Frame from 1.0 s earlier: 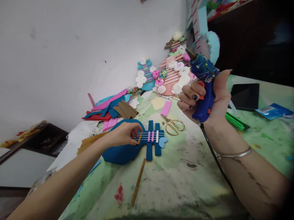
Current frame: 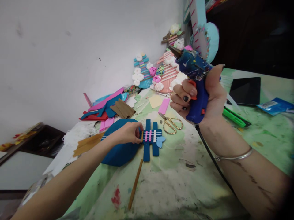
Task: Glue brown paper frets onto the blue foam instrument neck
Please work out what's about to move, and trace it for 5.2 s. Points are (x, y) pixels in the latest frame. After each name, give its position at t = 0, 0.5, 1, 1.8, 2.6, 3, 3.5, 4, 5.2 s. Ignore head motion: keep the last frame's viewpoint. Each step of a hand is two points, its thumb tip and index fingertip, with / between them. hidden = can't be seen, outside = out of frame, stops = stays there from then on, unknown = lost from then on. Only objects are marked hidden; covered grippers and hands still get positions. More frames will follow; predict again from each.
blue hot glue gun: (197, 73) (196, 75) (195, 76) (195, 76) (192, 78) (191, 79) (188, 80) (187, 81) (181, 86)
left hand: (142, 142)/(143, 133) (142, 141)/(144, 133) (142, 140)/(144, 137) (141, 134)/(146, 131) (142, 137)/(146, 133) (143, 138)/(147, 136) (144, 138)/(146, 139) (135, 139)/(138, 138) (127, 169)/(129, 158)
right hand: (223, 55)/(196, 96) (220, 58)/(197, 97) (221, 56)/(195, 98) (218, 58)/(195, 98) (218, 55)/(195, 98) (210, 60)/(193, 99) (207, 63)/(189, 100) (206, 64)/(189, 100) (192, 70)/(183, 103)

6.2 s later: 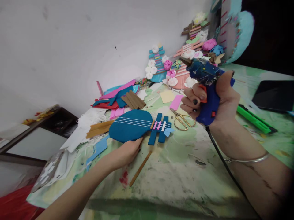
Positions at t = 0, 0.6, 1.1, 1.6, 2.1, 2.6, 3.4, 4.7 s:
blue hot glue gun: (208, 79) (206, 80) (198, 85) (195, 87) (196, 87) (195, 86) (162, 122) (159, 127)
short brown paper strip: hidden (136, 139) (137, 135) (148, 127) (150, 127) (151, 126) (133, 129) (133, 131)
left hand: (140, 147)/(147, 142) (135, 149)/(138, 132) (136, 142)/(137, 127) (145, 131)/(150, 124) (148, 130)/(153, 126) (149, 131)/(156, 123) (136, 138)/(135, 121) (135, 141)/(134, 123)
right hand: (229, 65)/(208, 100) (224, 61)/(206, 101) (210, 78)/(197, 105) (208, 80)/(197, 106) (207, 78)/(197, 104) (210, 78)/(195, 106) (153, 132)/(157, 134) (153, 141)/(149, 132)

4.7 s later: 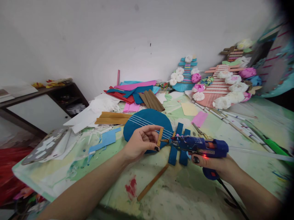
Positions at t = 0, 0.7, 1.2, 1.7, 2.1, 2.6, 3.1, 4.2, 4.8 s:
blue hot glue gun: (203, 147) (205, 143) (206, 142) (207, 142) (206, 142) (205, 144) (205, 147) (206, 143) (206, 144)
right hand: (192, 161)/(184, 147) (192, 155)/(185, 143) (191, 151)/(186, 142) (192, 150)/(189, 146) (191, 153)/(192, 149) unknown

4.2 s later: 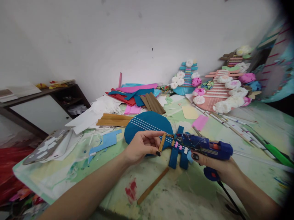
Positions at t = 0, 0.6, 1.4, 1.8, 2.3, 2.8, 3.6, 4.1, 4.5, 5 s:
blue hot glue gun: (207, 147) (206, 148) (205, 154) (204, 153) (206, 155) (204, 154) stops
right hand: (192, 153)/(183, 146) (192, 155)/(182, 149) (191, 164)/(190, 163) (190, 161)/(186, 155) (190, 164)/(189, 157) (190, 163)/(189, 157) (191, 162)/(188, 159) (189, 164)/(191, 160) (190, 165)/(191, 167) (188, 162)/(186, 162)

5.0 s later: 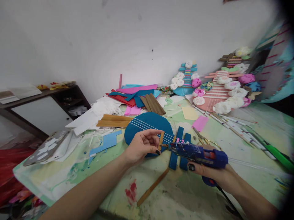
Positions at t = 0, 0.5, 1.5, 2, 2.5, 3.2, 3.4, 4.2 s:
blue hot glue gun: (203, 155) (204, 150) (204, 154) (202, 156) (202, 156) (229, 131) (231, 131) (237, 129)
short brown paper strip: (161, 141) (162, 142) (160, 140) (161, 140) (160, 140) (163, 139) (167, 138) (169, 139)
left hand: (161, 153)/(163, 133) (162, 154)/(164, 135) (161, 153)/(162, 133) (161, 152)/(162, 133) (160, 152)/(161, 132) (162, 147)/(164, 132) (165, 145)/(169, 134) (166, 144)/(171, 137)
right hand: (187, 163)/(186, 163) (188, 158)/(183, 155) (190, 161)/(185, 154) (188, 164)/(184, 157) (189, 164)/(186, 157) (212, 133)/(214, 143) (213, 132)/(214, 141) (220, 131)/(212, 129)

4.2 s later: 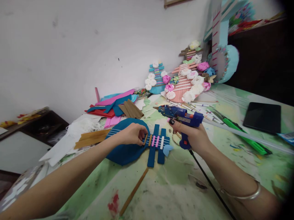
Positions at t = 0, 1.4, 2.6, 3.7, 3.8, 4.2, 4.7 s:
left hand: (143, 145)/(148, 136) (144, 145)/(150, 141) (143, 150)/(150, 145) (150, 153)/(155, 137) (147, 144)/(154, 136) (148, 141)/(154, 137) (149, 142)/(155, 137)
right hand: (169, 122)/(168, 121) (167, 123)/(172, 129) (166, 125)/(169, 127) (167, 125)/(170, 129) stops

